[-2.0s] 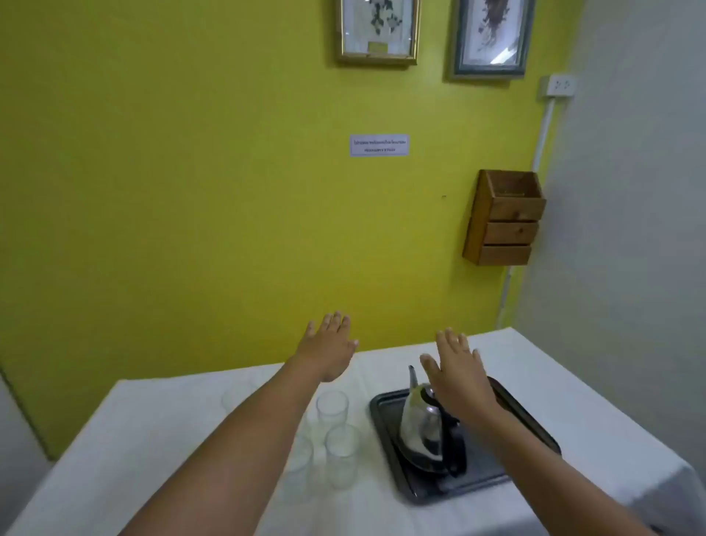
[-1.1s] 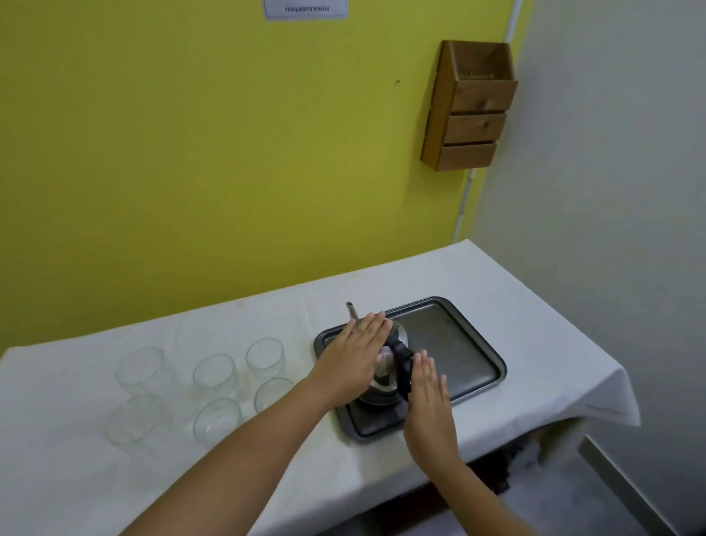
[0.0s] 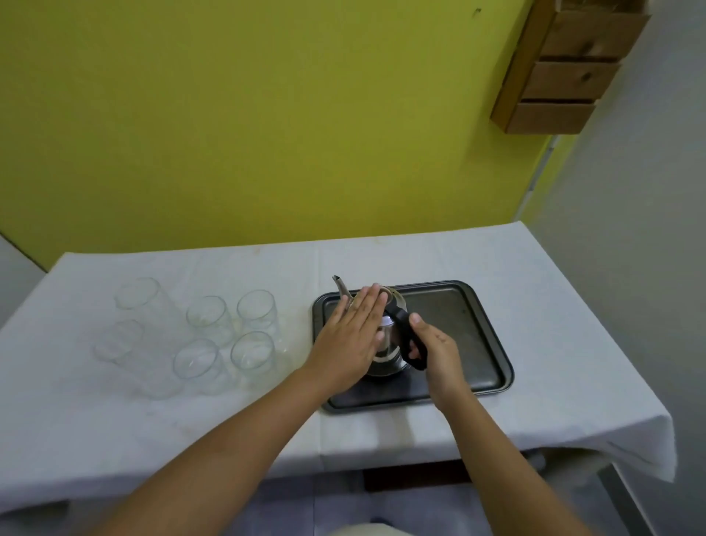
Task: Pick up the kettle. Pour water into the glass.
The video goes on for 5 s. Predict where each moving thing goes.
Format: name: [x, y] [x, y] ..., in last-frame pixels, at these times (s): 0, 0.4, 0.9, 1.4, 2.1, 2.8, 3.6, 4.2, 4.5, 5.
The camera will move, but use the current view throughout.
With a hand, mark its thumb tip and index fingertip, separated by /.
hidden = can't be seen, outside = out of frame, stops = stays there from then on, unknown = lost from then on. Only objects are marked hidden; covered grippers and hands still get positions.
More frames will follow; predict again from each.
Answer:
stainless steel kettle with black handle: [382, 334] [365, 300] [274, 266] [251, 275] [252, 282] [254, 283] [249, 280] [251, 274] stops
left hand: [378, 331]/[379, 295] [369, 291]/[357, 247] [246, 246]/[226, 209] [184, 258]/[158, 229] [159, 276]/[137, 247] [162, 280]/[136, 247] [156, 275]/[124, 244] [152, 270]/[118, 243] [149, 270]/[119, 243] [152, 275]/[120, 247]
right hand: [410, 317]/[405, 338] [396, 270]/[392, 299] [266, 217]/[276, 243] [193, 221]/[224, 241] [156, 230]/[200, 254] [155, 231]/[201, 256] [147, 224]/[193, 250] [141, 222]/[189, 245] [136, 220]/[184, 244] [135, 223]/[187, 245]

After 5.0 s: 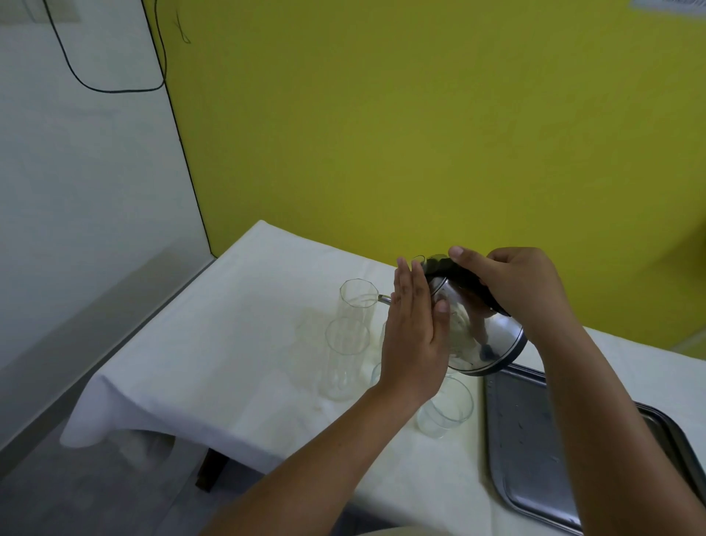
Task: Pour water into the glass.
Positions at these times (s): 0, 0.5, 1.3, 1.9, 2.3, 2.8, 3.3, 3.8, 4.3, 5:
stainless steel kettle with black handle: [468, 317] [466, 326] [489, 335] [544, 366] [545, 368] [547, 369] [551, 364] [553, 363] [595, 394] [601, 395]
left hand: [442, 299]/[417, 260] [447, 300]/[432, 259] [497, 308]/[481, 263] [515, 336]/[493, 295] [518, 345]/[488, 303] [517, 344]/[492, 304] [539, 339]/[524, 296] [566, 344]/[538, 298] [580, 376]/[545, 328] [563, 374]/[543, 329]
right hand: [452, 246]/[486, 283] [473, 257]/[491, 296] [529, 282]/[534, 327] [545, 297]/[574, 341] [536, 301]/[566, 341] [539, 303]/[576, 343] [573, 303]/[571, 342] [586, 314]/[589, 346] [593, 329]/[624, 377] [593, 327]/[624, 374]

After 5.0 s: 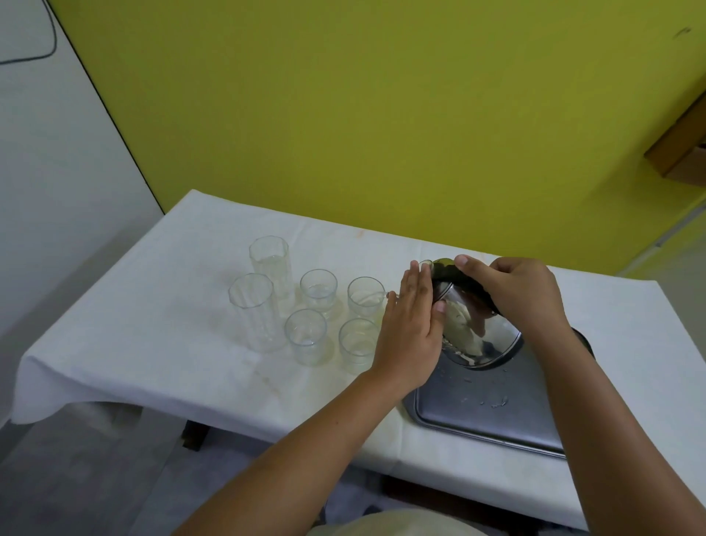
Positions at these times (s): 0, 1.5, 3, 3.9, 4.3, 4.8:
stainless steel kettle with black handle: [469, 315] [441, 298] [340, 286] [350, 271] [352, 266] [346, 259]
left hand: [438, 300]/[424, 261] [446, 279]/[425, 236] [314, 284]/[278, 246] [323, 271]/[281, 241] [328, 270]/[282, 241] [319, 264]/[284, 236]
right hand: [461, 253]/[489, 293] [467, 246]/[471, 279] [311, 220]/[361, 244] [313, 210]/[356, 234] [310, 208]/[359, 228] [307, 205]/[355, 227]

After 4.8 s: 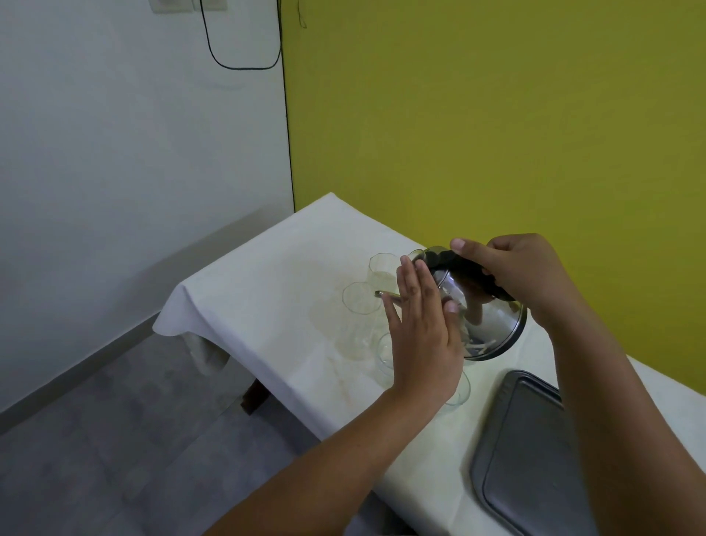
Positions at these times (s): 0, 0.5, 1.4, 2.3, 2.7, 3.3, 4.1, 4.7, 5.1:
stainless steel kettle with black handle: [472, 304] [465, 309] [462, 300] [468, 306] [462, 321] [500, 353] [526, 379] [522, 368] [537, 375]
left hand: [448, 300]/[418, 261] [443, 304]/[411, 265] [437, 300]/[399, 264] [435, 304]/[402, 265] [440, 308]/[422, 262] [475, 339]/[453, 291] [489, 378]/[458, 328] [486, 366]/[458, 318] [516, 370]/[495, 317]
right hand: [451, 241]/[488, 275] [447, 242]/[484, 276] [429, 237]/[472, 263] [431, 236]/[479, 266] [460, 249]/[495, 284] [495, 279]/[538, 320] [489, 306]/[537, 339] [488, 298]/[536, 330] [540, 307]/[574, 348]

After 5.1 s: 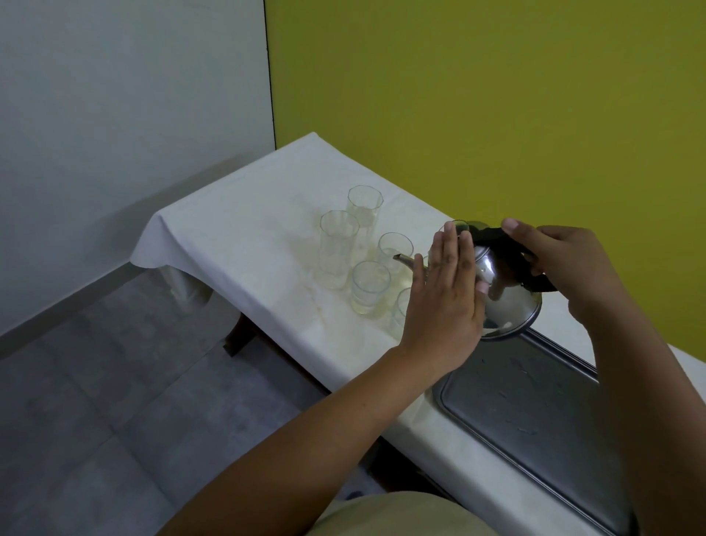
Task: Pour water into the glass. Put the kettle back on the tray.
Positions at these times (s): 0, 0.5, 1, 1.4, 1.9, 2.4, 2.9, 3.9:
stainless steel kettle with black handle: [494, 282] [535, 315] [543, 324] [539, 320] [536, 322] [535, 321] [544, 331] [542, 392]
left hand: [476, 279]/[461, 230] [510, 307]/[492, 257] [512, 321]/[487, 274] [515, 319]/[478, 277] [513, 327]/[472, 282] [516, 333]/[469, 283] [514, 328]/[492, 280] [535, 384]/[570, 359]
right hand: [502, 219]/[529, 258] [534, 246]/[559, 289] [519, 256]/[555, 292] [505, 258]/[541, 288] [500, 262]/[536, 292] [494, 262]/[533, 291] [526, 265]/[567, 306] [570, 407]/[528, 429]

